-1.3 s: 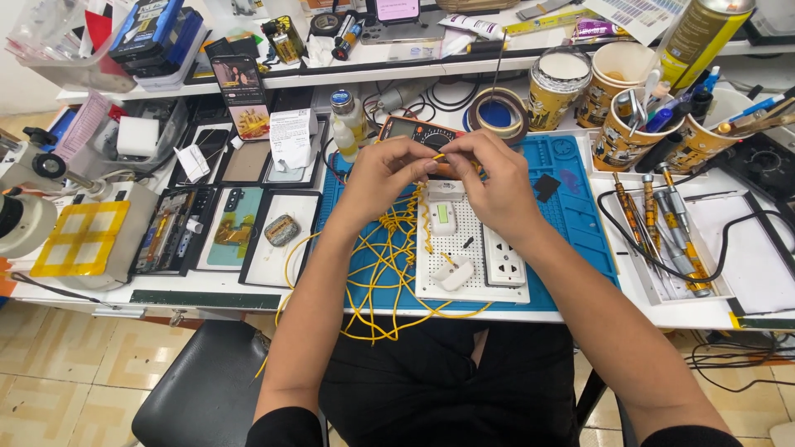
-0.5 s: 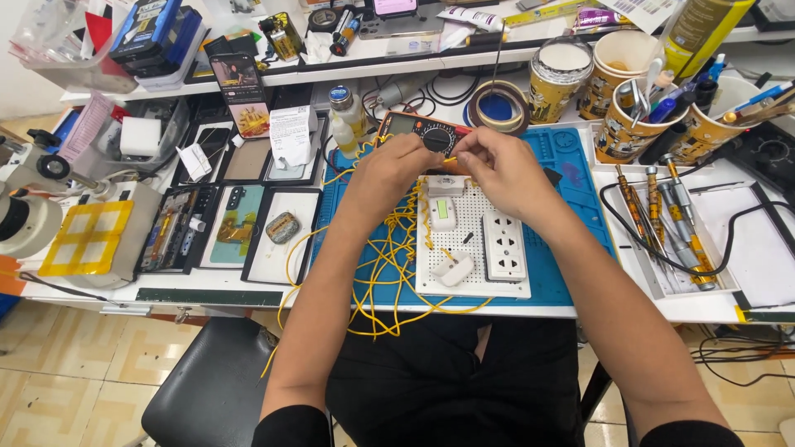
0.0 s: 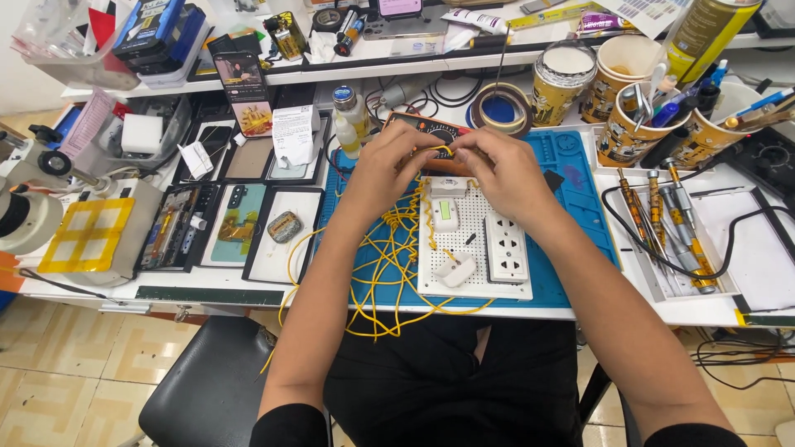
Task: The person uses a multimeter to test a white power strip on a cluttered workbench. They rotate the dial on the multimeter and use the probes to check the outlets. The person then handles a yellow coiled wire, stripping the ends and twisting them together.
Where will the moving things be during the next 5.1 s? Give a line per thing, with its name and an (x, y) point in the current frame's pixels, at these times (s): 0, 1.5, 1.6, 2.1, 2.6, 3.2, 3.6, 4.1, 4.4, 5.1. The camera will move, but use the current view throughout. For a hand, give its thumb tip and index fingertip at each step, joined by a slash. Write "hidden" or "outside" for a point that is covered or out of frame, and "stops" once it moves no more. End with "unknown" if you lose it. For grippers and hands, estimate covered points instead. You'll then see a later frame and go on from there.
left hand: (434, 150)/(441, 140) (427, 134)/(424, 134) (432, 141)/(435, 130) (428, 137)/(443, 135) (446, 160)/(454, 161) (436, 157)/(445, 155) (427, 151)/(441, 149) (409, 141)/(433, 144) (404, 138)/(427, 138) (445, 157)/(433, 168)
right hand: (461, 150)/(451, 147) (455, 150)/(450, 149) (456, 146)/(451, 141) (463, 139)/(455, 157) (469, 160)/(471, 182) (470, 150)/(465, 169) (476, 142)/(468, 162) (473, 149)/(464, 168) (482, 148)/(472, 167) (466, 144)/(456, 153)

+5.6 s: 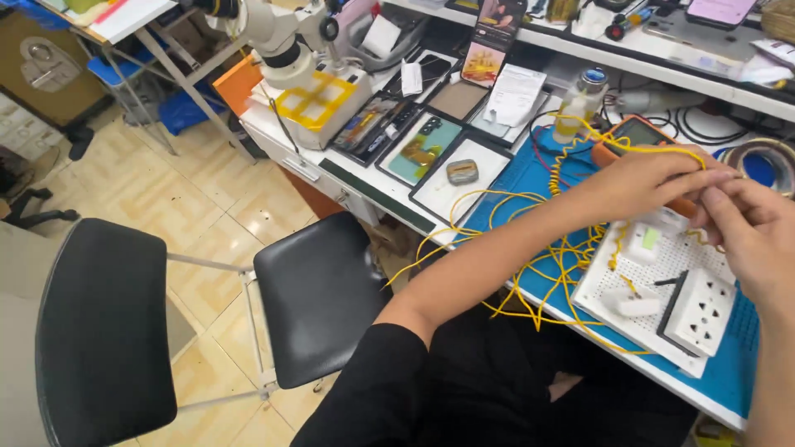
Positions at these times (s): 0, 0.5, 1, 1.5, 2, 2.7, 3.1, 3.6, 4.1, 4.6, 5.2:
yellow coiled wire: (565, 243) (566, 247) (563, 246) (569, 247) (568, 241) (583, 233) (590, 222) stops
left hand: (715, 178)/(727, 187) (719, 176)/(757, 172) (720, 163)/(758, 163) (720, 161)/(732, 194) (725, 176)/(737, 166) (737, 178)/(755, 169) (718, 144)/(727, 144) (697, 124)/(709, 120) (723, 153)/(753, 154) (723, 200)/(685, 184) (717, 158)/(732, 135)
right hand: (710, 186)/(698, 204) (705, 188)/(694, 200) (711, 188)/(701, 191) (711, 206)/(709, 213) (703, 197)/(706, 188) (726, 192)/(700, 204) (718, 188)/(697, 179) (720, 185)/(703, 176) (724, 178)/(702, 184) (735, 180)/(716, 190) (716, 188)/(689, 209)

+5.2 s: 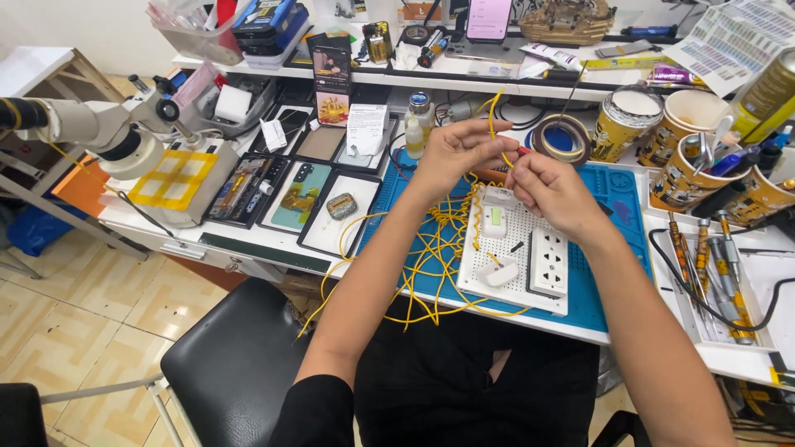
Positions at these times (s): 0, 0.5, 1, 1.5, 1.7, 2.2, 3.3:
left hand: (505, 143)/(509, 123) (442, 98)/(462, 116) (436, 94)/(454, 98) (305, 175)/(282, 155) (312, 202)/(277, 180) (302, 202)/(269, 181) (304, 205)/(269, 176)
right hand: (517, 164)/(508, 185) (493, 189)/(477, 193) (498, 191)/(487, 186) (503, 177)/(499, 178) (495, 184)/(489, 182) (472, 216)/(471, 208) (482, 206)/(480, 196)

